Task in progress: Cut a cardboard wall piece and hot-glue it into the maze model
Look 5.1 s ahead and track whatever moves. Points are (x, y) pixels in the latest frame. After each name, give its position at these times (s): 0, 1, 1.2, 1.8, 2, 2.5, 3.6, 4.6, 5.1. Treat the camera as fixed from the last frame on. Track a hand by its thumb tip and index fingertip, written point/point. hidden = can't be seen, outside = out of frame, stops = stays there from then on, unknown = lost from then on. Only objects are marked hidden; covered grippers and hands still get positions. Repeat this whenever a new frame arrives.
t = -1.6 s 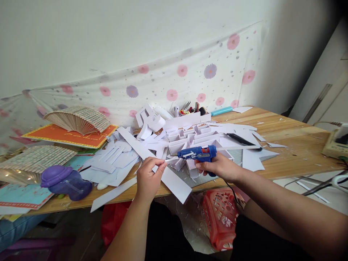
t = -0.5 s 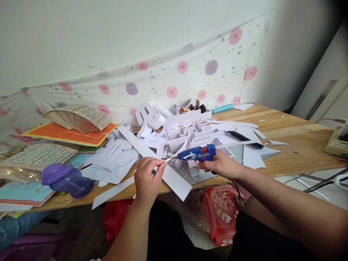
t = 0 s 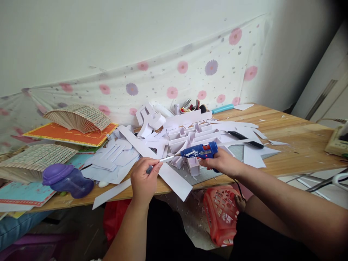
blue hot glue gun: (202, 150) (203, 149) (202, 150) (203, 151) (204, 152) (204, 155) (196, 164) (214, 142) (213, 143)
small white cardboard wall piece: (167, 159) (165, 160) (166, 160) (166, 157) (167, 157) (168, 156) (166, 156) (169, 150) hidden
left hand: (159, 162)/(159, 164) (160, 161)/(158, 164) (160, 162)/(159, 164) (162, 162)/(159, 165) (165, 163)/(162, 167) (165, 161)/(165, 167) (164, 162)/(163, 167) (166, 151)/(170, 154) (168, 154)/(174, 159)
right hand: (200, 164)/(203, 162) (201, 163)/(203, 162) (201, 163)/(203, 162) (201, 163)/(203, 162) (201, 162)/(202, 161) (201, 163)/(207, 164) (198, 170)/(201, 170) (208, 150)/(211, 151) (206, 151)/(210, 152)

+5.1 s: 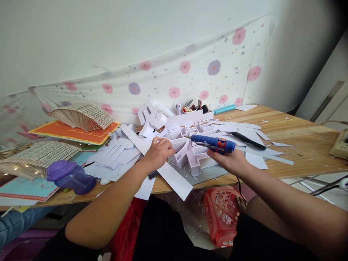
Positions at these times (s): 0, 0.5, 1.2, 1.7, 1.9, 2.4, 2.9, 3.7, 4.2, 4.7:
left hand: (169, 154)/(174, 158) (172, 157)/(176, 160) (171, 157)/(177, 162) (171, 155)/(175, 160) (173, 155)/(176, 160) (174, 156)/(177, 160) (174, 155)/(178, 160) (175, 156)/(179, 161) (175, 156)/(179, 161) (177, 158)/(179, 161)

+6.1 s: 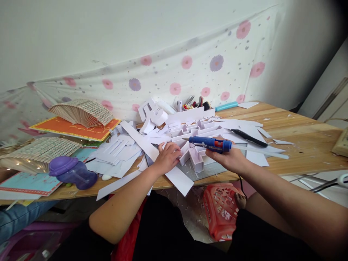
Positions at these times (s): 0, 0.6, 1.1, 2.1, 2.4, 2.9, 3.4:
blue hot glue gun: (211, 144) (211, 143) (214, 141) (219, 136) stops
left hand: (176, 158)/(181, 157) (177, 161)/(179, 152) (183, 160)/(177, 155) (183, 161)/(175, 152) (179, 163)/(175, 155) (180, 162)/(176, 166) (181, 162)/(179, 166)
right hand: (207, 151)/(212, 152) (207, 151)/(211, 151) (208, 150)/(213, 149) (214, 145)/(215, 144) stops

